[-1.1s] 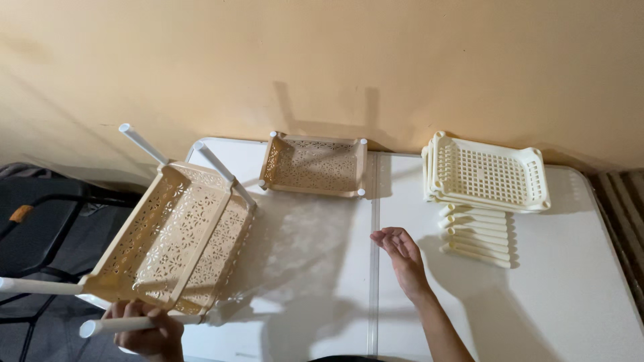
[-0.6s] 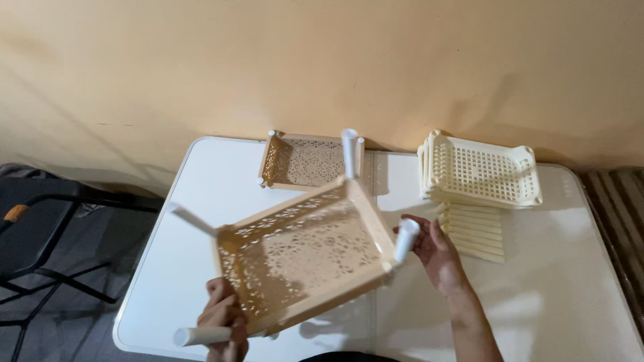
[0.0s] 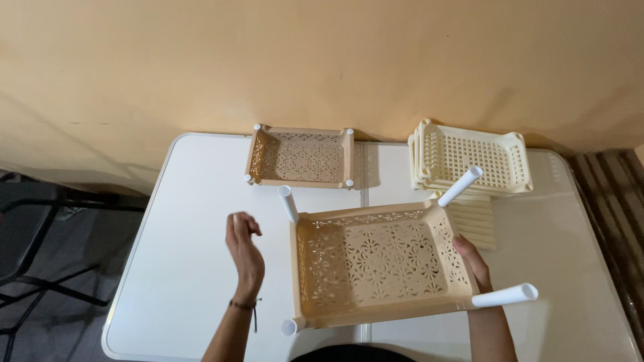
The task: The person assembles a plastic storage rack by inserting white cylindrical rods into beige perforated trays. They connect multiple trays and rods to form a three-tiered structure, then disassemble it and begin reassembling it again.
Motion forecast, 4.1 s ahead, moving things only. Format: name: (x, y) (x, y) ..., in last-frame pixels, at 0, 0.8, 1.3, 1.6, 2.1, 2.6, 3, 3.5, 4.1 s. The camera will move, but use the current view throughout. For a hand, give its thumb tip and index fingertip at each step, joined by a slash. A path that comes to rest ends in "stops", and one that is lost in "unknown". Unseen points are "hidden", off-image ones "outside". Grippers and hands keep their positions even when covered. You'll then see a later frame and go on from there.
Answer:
beige two-tier rack with white rods: (380, 263) (376, 272) (377, 260) (369, 236) (335, 239) (318, 267) (319, 273) (319, 280) (317, 280)
beige perforated tray with white corner caps: (301, 157) (288, 161) stops
left hand: (233, 214)/(253, 220) (255, 184)/(265, 193) (239, 182)/(256, 194) (237, 189)/(253, 198) (356, 232)/(310, 175) (373, 245)/(370, 214) (378, 246)/(377, 211) (378, 254)/(374, 217) (372, 246)/(368, 215)
right hand: (457, 237)/(436, 227) (454, 248)/(433, 238) (455, 245)/(433, 236) (456, 239)/(433, 227) (401, 283)/(391, 263) (493, 251)/(484, 264) (416, 228)/(427, 261) (414, 241)/(428, 250) (420, 225)/(417, 242)

